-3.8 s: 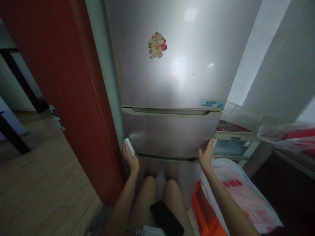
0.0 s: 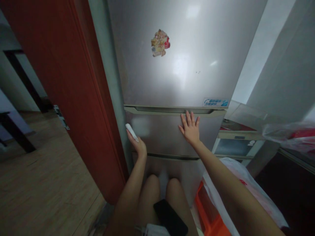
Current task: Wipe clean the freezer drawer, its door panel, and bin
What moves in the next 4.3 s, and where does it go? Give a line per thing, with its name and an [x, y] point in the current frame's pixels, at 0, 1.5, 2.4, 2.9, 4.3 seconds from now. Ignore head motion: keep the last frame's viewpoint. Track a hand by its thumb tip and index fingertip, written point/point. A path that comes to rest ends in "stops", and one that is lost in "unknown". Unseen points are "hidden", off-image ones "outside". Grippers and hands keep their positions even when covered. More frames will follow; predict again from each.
white folded wipe: [132, 132] [137, 155] [147, 149] [149, 143] [157, 152]
left hand: [137, 133]/[126, 126] [141, 158]/[132, 150] [150, 154]/[143, 145] [152, 154]/[148, 141] [148, 152]/[147, 150]

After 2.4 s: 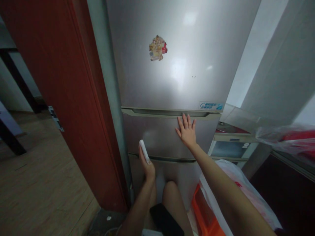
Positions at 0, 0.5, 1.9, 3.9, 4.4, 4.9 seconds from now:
white folded wipe: [144, 151] [146, 146] [155, 154] [153, 158] [157, 134] [161, 136]
left hand: [147, 157]/[140, 147] [150, 157]/[146, 143] [146, 155]/[144, 152] [155, 186]/[154, 186] [152, 186]/[151, 182] unknown

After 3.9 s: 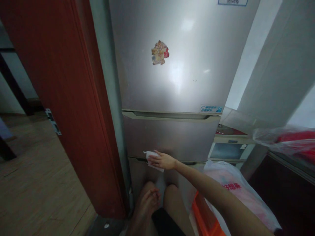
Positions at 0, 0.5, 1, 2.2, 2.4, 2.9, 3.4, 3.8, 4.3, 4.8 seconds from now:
white folded wipe: [154, 161] [158, 136] [162, 139] [171, 165] [173, 141] [178, 160] [188, 129] [190, 156] [194, 155] [210, 127]
right hand: [156, 164]/[151, 164] [162, 141]/[154, 138] [167, 145]/[159, 143] [173, 168]/[166, 167] [179, 147]/[171, 143] [181, 163]/[174, 161] [191, 137]/[185, 130] [193, 159]/[185, 156] [198, 159]/[190, 154] [214, 135]/[208, 126]

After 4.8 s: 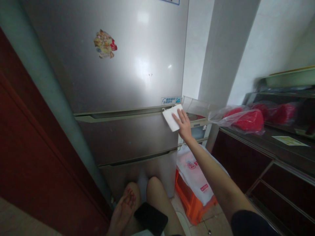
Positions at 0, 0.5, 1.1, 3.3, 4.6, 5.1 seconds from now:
white folded wipe: [173, 117] [171, 158] [176, 129] hidden [192, 168] [192, 168]
right hand: [178, 124]/[172, 117] [178, 163]/[173, 150] [177, 140]/[178, 126] unknown

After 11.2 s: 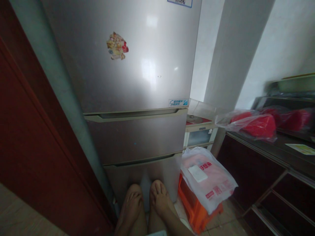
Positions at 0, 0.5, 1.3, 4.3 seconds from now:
white folded wipe: [198, 174] [198, 174] [198, 174] [166, 166]
left hand: [139, 200]/[143, 198] [139, 200]/[143, 198] [139, 201]/[143, 198] [154, 187]/[155, 179]

